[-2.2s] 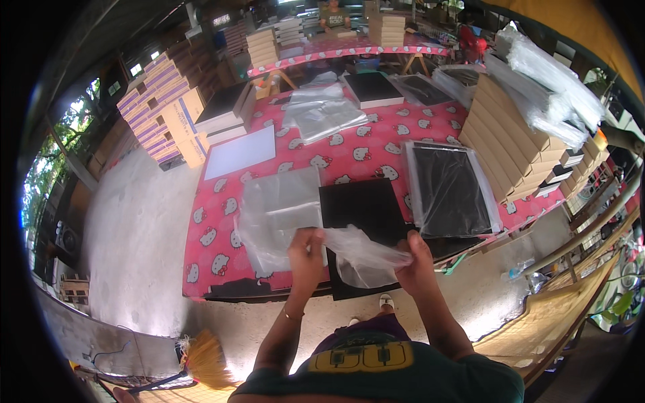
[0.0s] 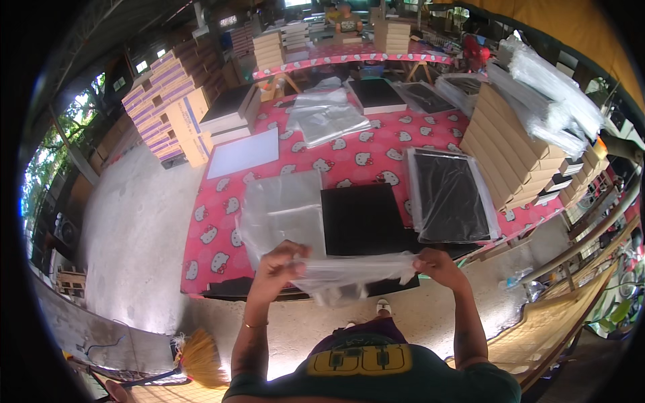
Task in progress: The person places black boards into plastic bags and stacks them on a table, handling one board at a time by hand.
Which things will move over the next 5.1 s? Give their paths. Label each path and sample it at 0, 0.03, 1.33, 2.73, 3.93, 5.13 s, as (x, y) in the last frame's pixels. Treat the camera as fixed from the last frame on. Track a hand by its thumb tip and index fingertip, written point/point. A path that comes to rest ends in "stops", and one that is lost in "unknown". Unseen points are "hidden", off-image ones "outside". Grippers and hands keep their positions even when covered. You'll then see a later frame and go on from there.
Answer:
clear plastic bag: (351, 275) (351, 278) (336, 269) (383, 302) (369, 193) (469, 191)
black board with white reverse: (365, 228) (365, 228) (365, 228) (371, 238) (368, 194) (462, 193)
clear plastic bag: (282, 215) (282, 215) (282, 215) (282, 215) (282, 215) (362, 255)
left hand: (305, 269)/(304, 263) (295, 268)/(301, 268) (285, 238)/(310, 236) (336, 305)/(330, 293) (320, 257)/(323, 259) (389, 249)/(389, 246)
right hand: (416, 264)/(416, 265) (411, 265)/(412, 267) (408, 281)/(400, 287) (419, 296)/(419, 278) (411, 240)/(408, 241) (382, 271)/(376, 257)

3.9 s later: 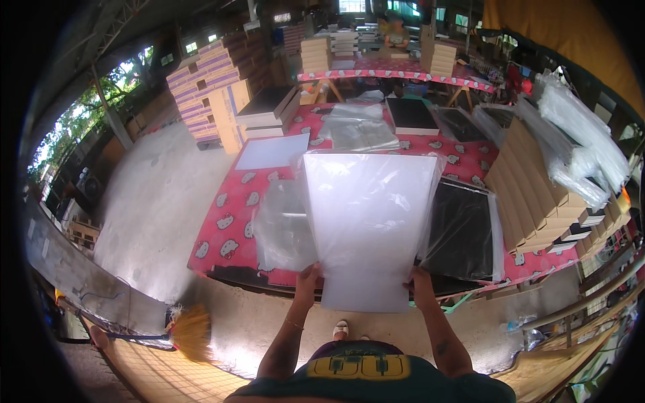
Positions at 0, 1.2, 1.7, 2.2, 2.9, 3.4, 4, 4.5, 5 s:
clear plastic bag: (370, 214) (462, 228) stops
black board with white reverse: (370, 214) (461, 228) stops
clear plastic bag: (282, 222) (347, 270) (380, 279) (340, 280) (367, 279) (373, 259) (389, 232) (395, 299) (374, 296)
left hand: (319, 265)/(322, 266) (381, 270)/(383, 267) (359, 262)/(355, 266) (370, 267)/(367, 265) (352, 271)/(352, 231) (333, 256)/(342, 230) (334, 277)/(321, 266) (341, 294)/(351, 284) (317, 264)/(333, 267)
right hand: (411, 265)/(408, 265) (372, 289)/(369, 275) (407, 267)/(405, 266) (383, 277)/(382, 273) (377, 299)/(377, 296) (412, 265)/(408, 244) (425, 270)/(439, 260) (427, 285)/(420, 291) (413, 307)/(415, 313)

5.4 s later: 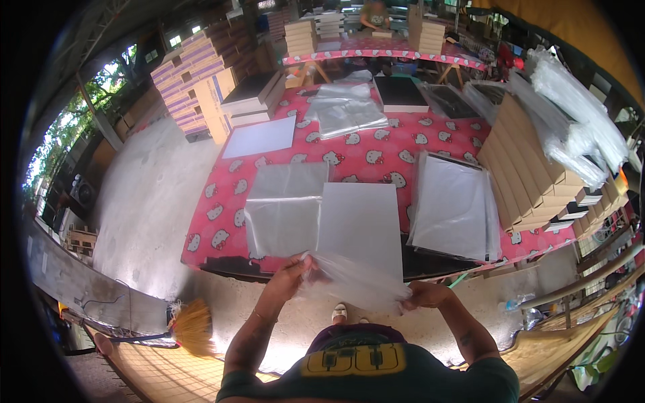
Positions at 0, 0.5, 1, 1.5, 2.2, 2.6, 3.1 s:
clear plastic bag: (355, 283) (359, 306) (364, 303) (369, 302) (356, 184) (358, 173) (452, 202)
black board with white reverse: (360, 232) (361, 236) (365, 239) (367, 242) (357, 185) (361, 173) (452, 201)
left hand: (309, 262)/(320, 266) (315, 298)/(314, 287) (323, 304)/(323, 291) (326, 305)/(324, 296) (290, 214)/(296, 206) (322, 229)/(316, 226) (372, 257)/(374, 258)
right hand: (407, 302)/(398, 304) (403, 302)/(408, 283) (407, 301)/(411, 281) (418, 294)/(417, 284) (420, 210)/(416, 200) (401, 232)/(406, 226) (480, 242)/(481, 237)

